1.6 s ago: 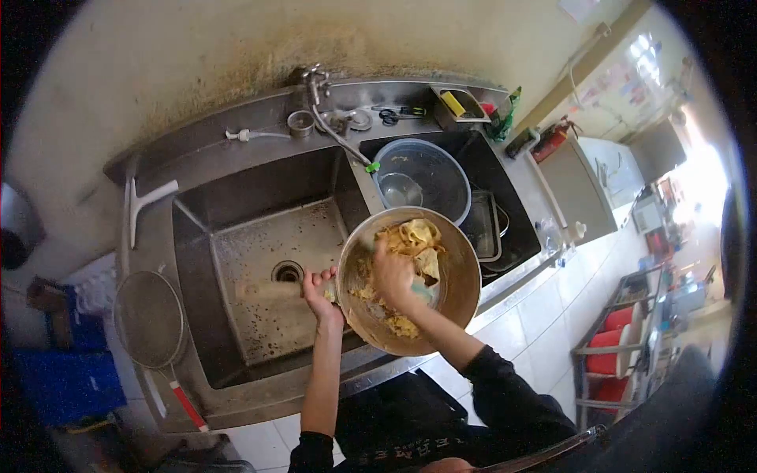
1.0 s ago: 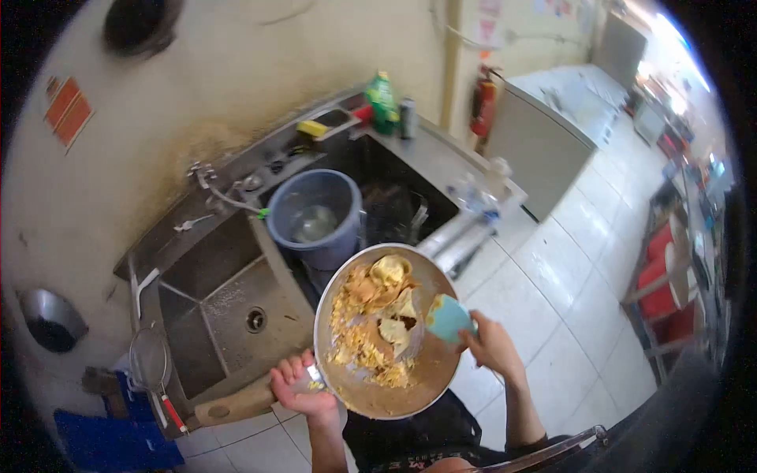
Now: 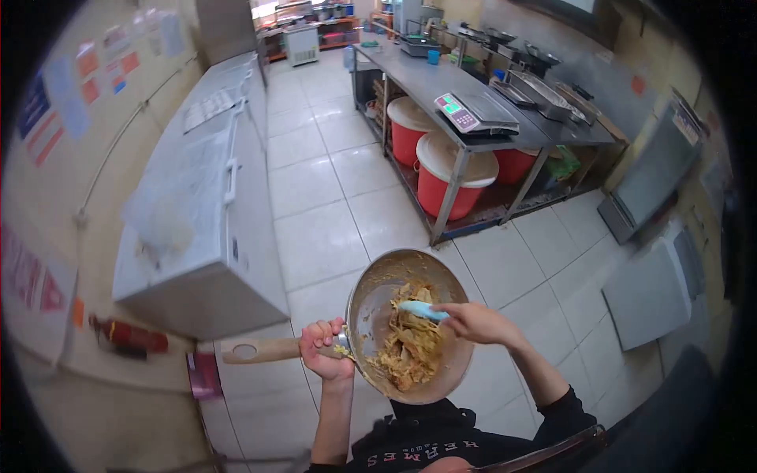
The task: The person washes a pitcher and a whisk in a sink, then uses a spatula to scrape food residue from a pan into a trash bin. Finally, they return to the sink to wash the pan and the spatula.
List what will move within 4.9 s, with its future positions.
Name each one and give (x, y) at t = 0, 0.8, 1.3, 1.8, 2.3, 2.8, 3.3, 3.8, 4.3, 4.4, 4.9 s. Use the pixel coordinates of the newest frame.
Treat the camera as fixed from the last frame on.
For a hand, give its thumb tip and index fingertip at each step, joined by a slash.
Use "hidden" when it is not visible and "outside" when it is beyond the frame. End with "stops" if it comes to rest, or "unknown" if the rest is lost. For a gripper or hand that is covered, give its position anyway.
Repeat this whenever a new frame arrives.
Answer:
frying pan with wooden handle: (409, 328) (423, 345) (417, 340) (418, 355) (417, 346) (409, 385) (433, 388) (462, 398) (436, 433) (436, 445) (438, 470)
light blue spatula: (431, 312) (401, 377) (391, 302) (402, 310) (394, 341) (396, 395) (451, 367) (429, 391) (428, 401) (419, 401) (408, 417)
left hand: (299, 326)/(318, 344) (301, 346)/(322, 358) (302, 366)/(321, 369) (307, 354)/(321, 360) (307, 336)/(321, 345) (342, 318)/(342, 332) (432, 305)/(421, 314) (498, 337)/(482, 336) (471, 415)/(463, 402) (468, 432)/(462, 419) (449, 470)/(451, 456)
right hand: (449, 322)/(442, 315) (424, 371)/(417, 365) (411, 308)/(411, 298) (424, 310)/(426, 298) (415, 334)/(417, 326) (405, 398)/(407, 386) (436, 370)/(448, 364) (423, 392)/(431, 396) (416, 400)/(427, 404) (408, 402)/(418, 405) (401, 415)/(407, 415)

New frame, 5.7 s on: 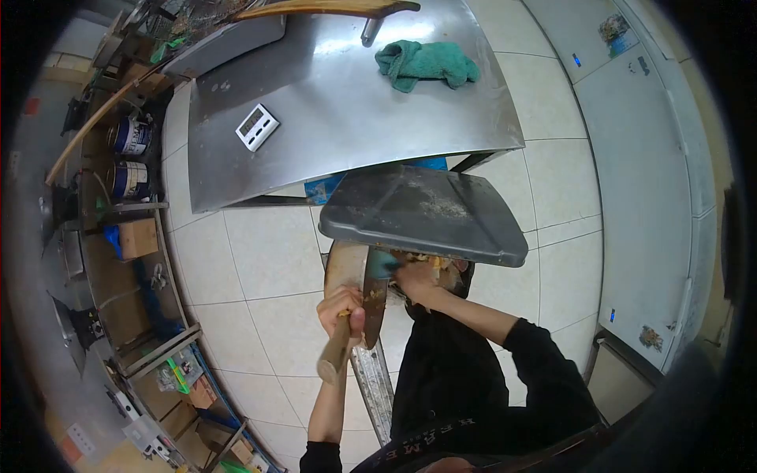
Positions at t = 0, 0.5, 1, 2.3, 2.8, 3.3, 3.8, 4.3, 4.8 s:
frying pan with wooden handle: (357, 290) (360, 304) (354, 371) (632, 67) outside hidden hidden hidden hidden
light blue spatula: (388, 266) (401, 284) (396, 325) (664, 120) outside hidden hidden hidden hidden
left hand: (363, 303)/(355, 311) (338, 319)/(339, 324) (311, 401)/(324, 402) outside unknown
right hand: (405, 276)/(407, 275) (403, 289)/(406, 282) (418, 327)/(408, 320) (659, 112)/(655, 108) outside unknown

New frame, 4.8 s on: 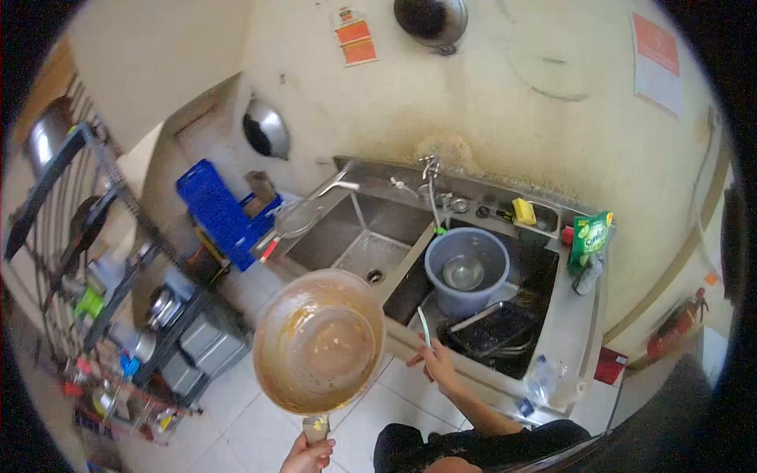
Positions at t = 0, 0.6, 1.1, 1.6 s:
frying pan with wooden handle: (321, 342) (362, 237) (384, 262) (394, 248)
light blue spatula: (426, 333) (382, 191) (393, 193) (393, 193)
left hand: (335, 438)/(331, 430) (344, 266)/(338, 266) (360, 286)/(358, 288) (382, 261)/(378, 253)
right hand: (423, 341)/(420, 336) (385, 195)/(385, 190) (454, 222)/(458, 222) (454, 225)/(449, 223)

